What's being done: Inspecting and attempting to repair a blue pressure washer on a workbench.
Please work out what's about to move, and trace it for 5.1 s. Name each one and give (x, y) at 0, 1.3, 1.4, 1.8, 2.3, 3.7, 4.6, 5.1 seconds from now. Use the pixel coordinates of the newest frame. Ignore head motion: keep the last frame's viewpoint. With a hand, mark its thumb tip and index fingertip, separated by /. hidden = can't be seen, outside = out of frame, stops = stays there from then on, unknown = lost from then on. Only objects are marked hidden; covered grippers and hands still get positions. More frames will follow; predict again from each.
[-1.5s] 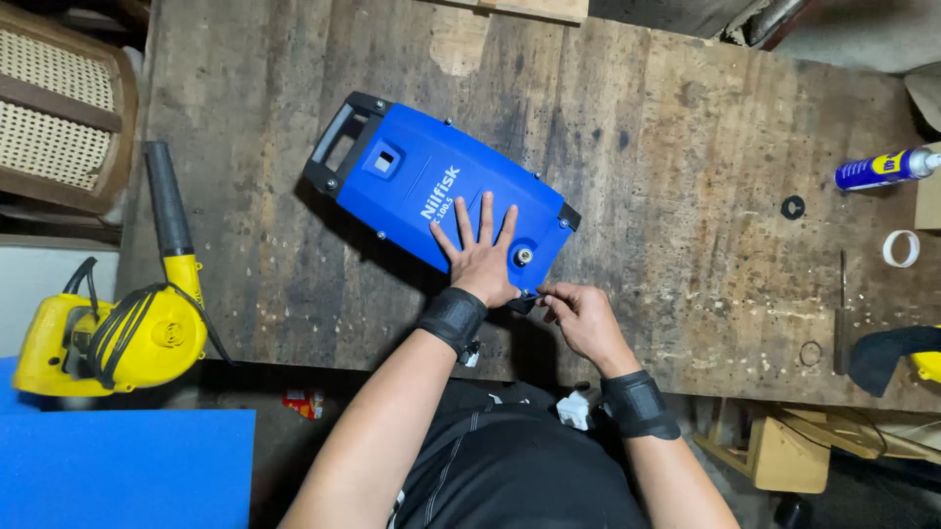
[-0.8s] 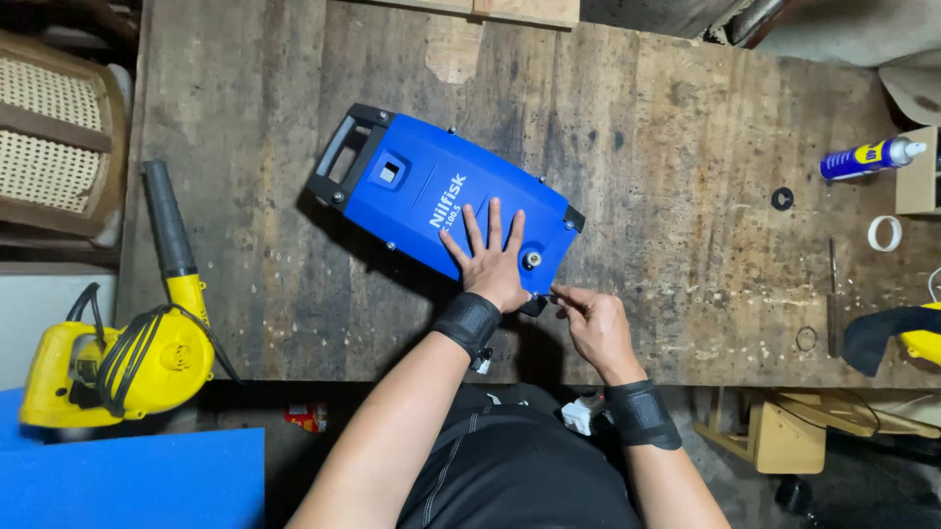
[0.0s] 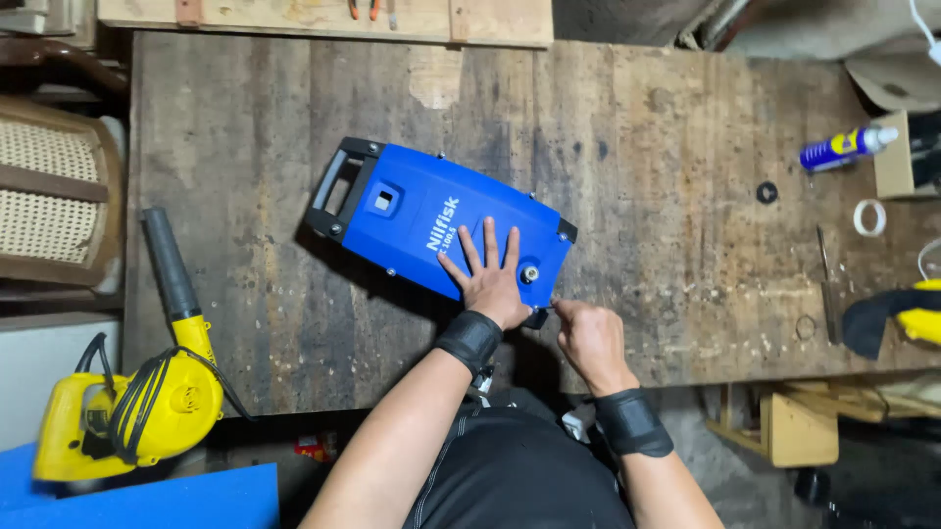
right hand: (567, 320)/(555, 304) (562, 313)/(544, 300) (554, 327)/(547, 299) (545, 325)/(551, 327) (536, 322)/(540, 323) (560, 283)/(562, 281) (574, 302)/(573, 300) (583, 309)/(574, 300)

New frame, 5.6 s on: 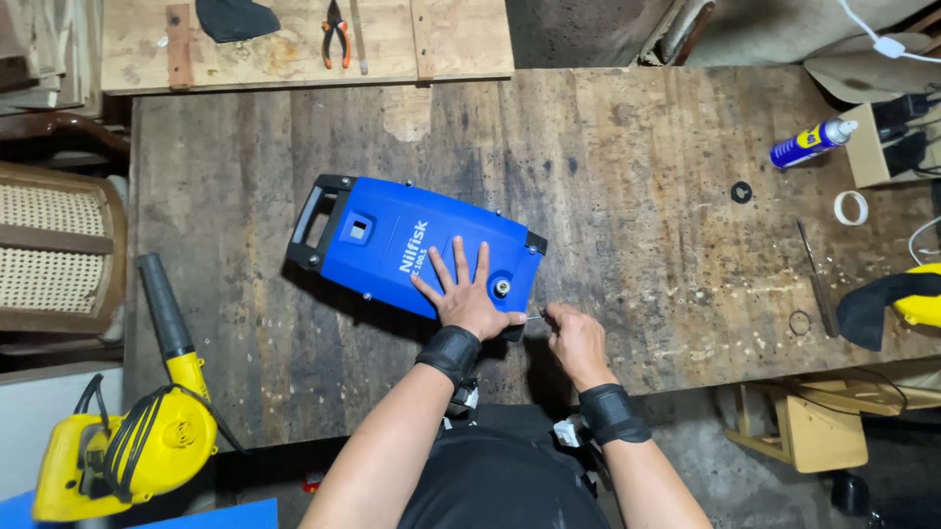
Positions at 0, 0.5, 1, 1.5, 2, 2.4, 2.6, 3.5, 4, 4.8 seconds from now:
small metal hex key: (537, 317) (537, 321) (512, 299) (496, 301) hidden hidden hidden (533, 321) stops
left hand: (525, 322)/(481, 243) (526, 323)/(483, 245) (517, 319)/(483, 245) (493, 301)/(469, 243) (508, 315)/(475, 237) (511, 309)/(474, 237) (507, 315)/(473, 238) (510, 318)/(479, 240) (510, 318)/(480, 239) (529, 317)/(478, 240)
right hand: (560, 327)/(550, 316) (545, 311)/(545, 311) (512, 290)/(519, 273) (494, 299)/(493, 292) (487, 342)/(489, 319) (483, 335)/(495, 318) (498, 341)/(500, 308) (550, 329)/(553, 333) stops

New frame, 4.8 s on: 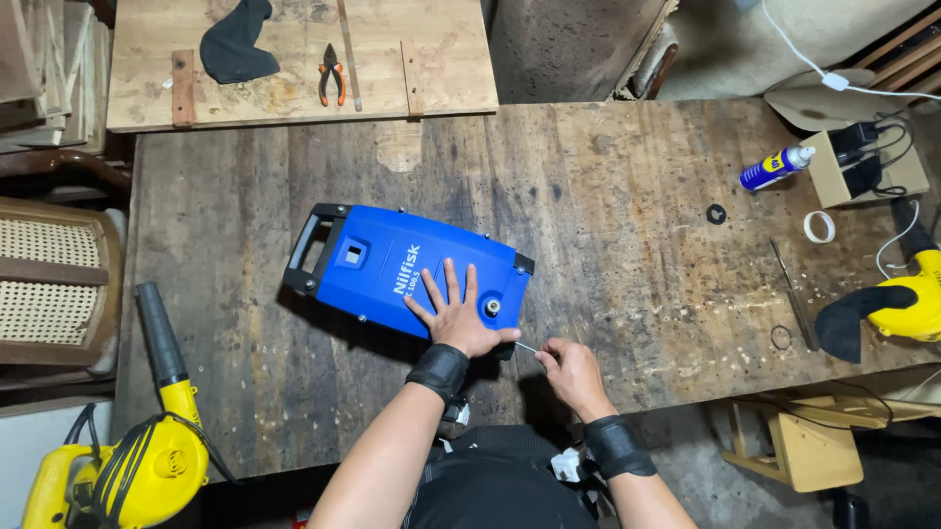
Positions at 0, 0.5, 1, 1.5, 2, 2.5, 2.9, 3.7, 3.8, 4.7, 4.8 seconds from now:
small metal hex key: (526, 348) (528, 345) hidden hidden hidden hidden hidden (501, 364) (511, 361) (518, 329) hidden
left hand: (518, 338)/(467, 265) (516, 347)/(467, 267) (508, 333)/(475, 271) (478, 329)/(464, 274) (483, 337)/(472, 271) (487, 326)/(467, 258) (491, 330)/(471, 271) (511, 349)/(469, 266) (521, 345)/(482, 259) (519, 350)/(472, 268) (508, 333)/(478, 269)
right hand: (540, 353)/(544, 352) (539, 346)/(539, 347) (504, 320)/(510, 312) (487, 324)/(496, 306) (478, 344)/(492, 330) (472, 353)/(477, 345) (478, 359)/(488, 346) (496, 386)/(515, 342) (509, 381)/(524, 369) (518, 314)/(521, 305) (501, 321)/(508, 310)

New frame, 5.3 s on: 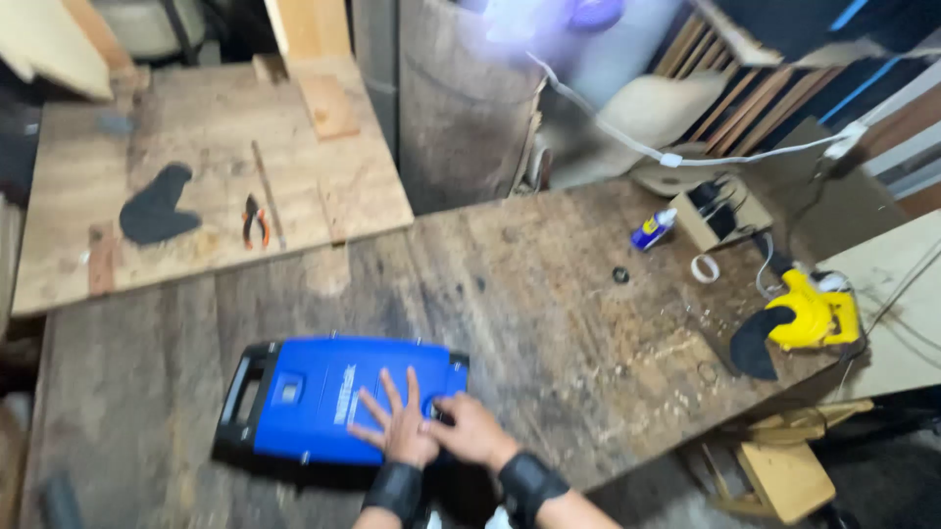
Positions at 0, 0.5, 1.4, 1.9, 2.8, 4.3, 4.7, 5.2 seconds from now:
small metal hex key: hidden hidden (445, 461) (475, 447) hidden hidden (447, 463) (476, 459)
left hand: (431, 434)/(409, 376) (447, 437)/(409, 367) (451, 437)/(410, 370) (468, 448)/(408, 372) (448, 437)/(410, 369) (441, 418)/(411, 371) (445, 434)/(412, 371) (468, 451)/(409, 370)
right hand: (424, 429)/(434, 410) (432, 467)/(432, 436) (432, 475)/(445, 423) (488, 452)/(489, 445) (454, 447)/(433, 405) (426, 468)/(431, 414) (437, 478)/(441, 417) (483, 470)/(493, 464)

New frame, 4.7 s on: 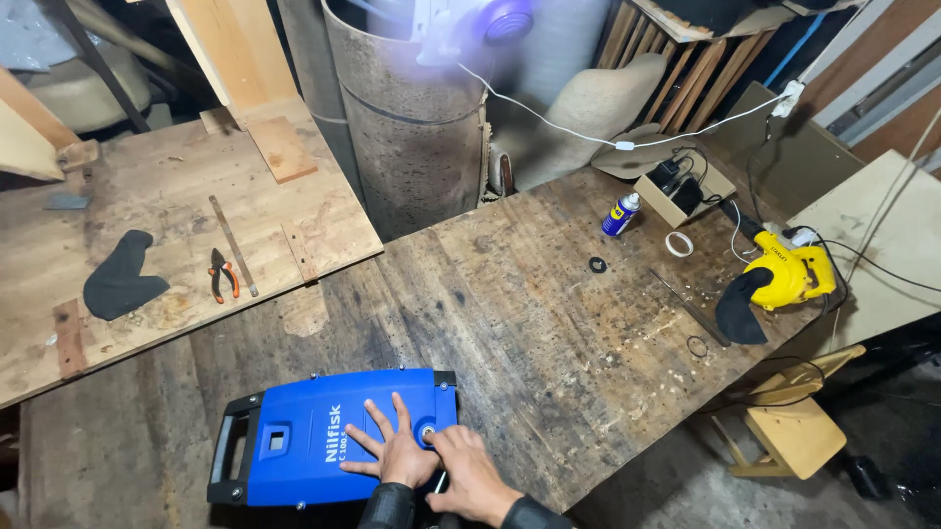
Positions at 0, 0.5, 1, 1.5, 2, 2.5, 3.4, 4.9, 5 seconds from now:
small metal hex key: (440, 482) (471, 472) (458, 441) hidden hidden hidden (476, 458) (500, 422) (503, 429)
left hand: (438, 451)/(395, 394) (462, 465)/(391, 394) (462, 460)/(391, 394) (440, 451)/(395, 392) (435, 433)/(398, 392) (435, 433)/(399, 391) (465, 468)/(391, 394) (443, 479)/(396, 394) (443, 481)/(397, 395)
right hand: (432, 499)/(426, 436) (479, 482)/(489, 473) (467, 437)/(458, 425) (455, 466)/(422, 433) (436, 490)/(420, 437) (426, 484)/(425, 443) (485, 456)/(489, 451) (502, 427)/(500, 416) (502, 436)/(501, 420)

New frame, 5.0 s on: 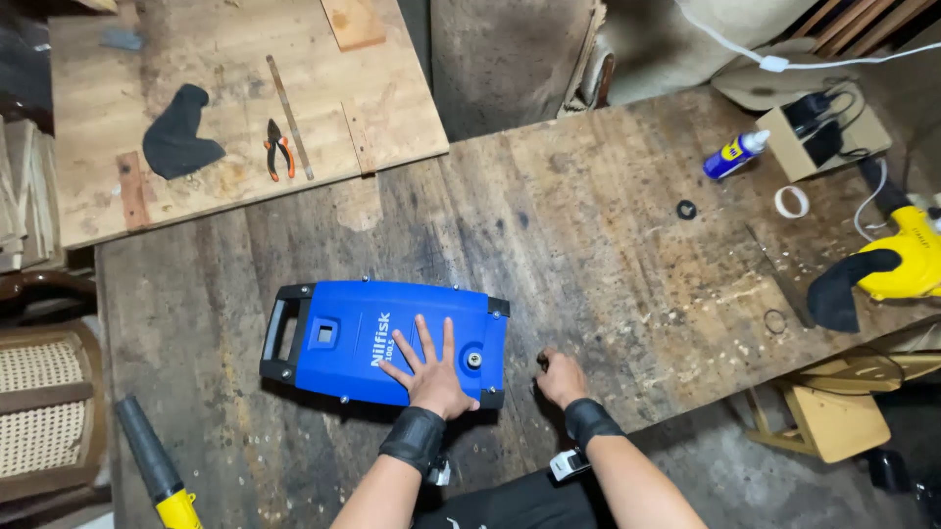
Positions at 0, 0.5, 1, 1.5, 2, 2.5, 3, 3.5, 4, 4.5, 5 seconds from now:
blue Nilfisk pressure washer: (384, 345) (382, 343) (385, 369) (403, 360) stops
small metal hex key: (541, 363) (534, 396) (531, 358) (506, 383) (505, 378) (509, 390) stops
left hand: (477, 408)/(444, 318) (495, 391)/(435, 318) (473, 429)/(431, 355) (490, 419)/(431, 365) stops
right hand: (539, 370)/(541, 353) (546, 392)/(539, 386) (541, 360)/(534, 352) (514, 375)/(513, 369) (514, 380)/(514, 373) (514, 381)/(510, 374) (516, 386)/(515, 381) (519, 388)/(517, 384) (508, 381)/(501, 376) (512, 378)/(513, 373) (510, 383)/(509, 378)

